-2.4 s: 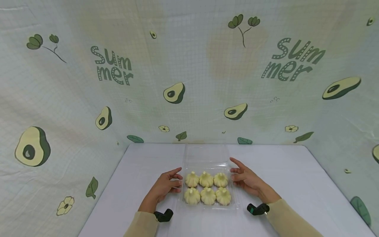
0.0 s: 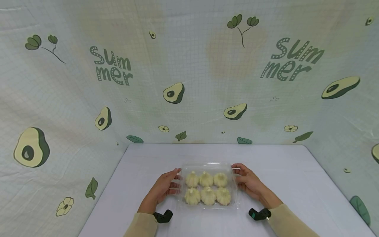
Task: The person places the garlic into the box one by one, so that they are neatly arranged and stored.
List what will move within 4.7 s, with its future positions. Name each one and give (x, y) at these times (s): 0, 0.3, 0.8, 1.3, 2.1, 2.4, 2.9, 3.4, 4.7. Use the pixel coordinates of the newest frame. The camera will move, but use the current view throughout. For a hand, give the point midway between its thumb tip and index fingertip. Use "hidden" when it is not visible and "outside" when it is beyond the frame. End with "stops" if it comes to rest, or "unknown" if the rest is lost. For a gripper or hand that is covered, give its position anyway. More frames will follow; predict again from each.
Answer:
left hand: (180, 172) (182, 175) (182, 177) (182, 178) (180, 177) (180, 176) (180, 176) (178, 187) (183, 207)
right hand: (234, 176) (235, 174) (235, 174) (236, 184) (239, 206) (238, 209) stops

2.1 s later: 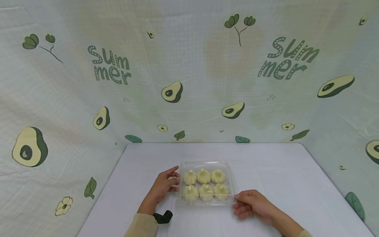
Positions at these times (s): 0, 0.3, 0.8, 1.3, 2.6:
left hand: (179, 175) (179, 175) (179, 175) (177, 185) (182, 205)

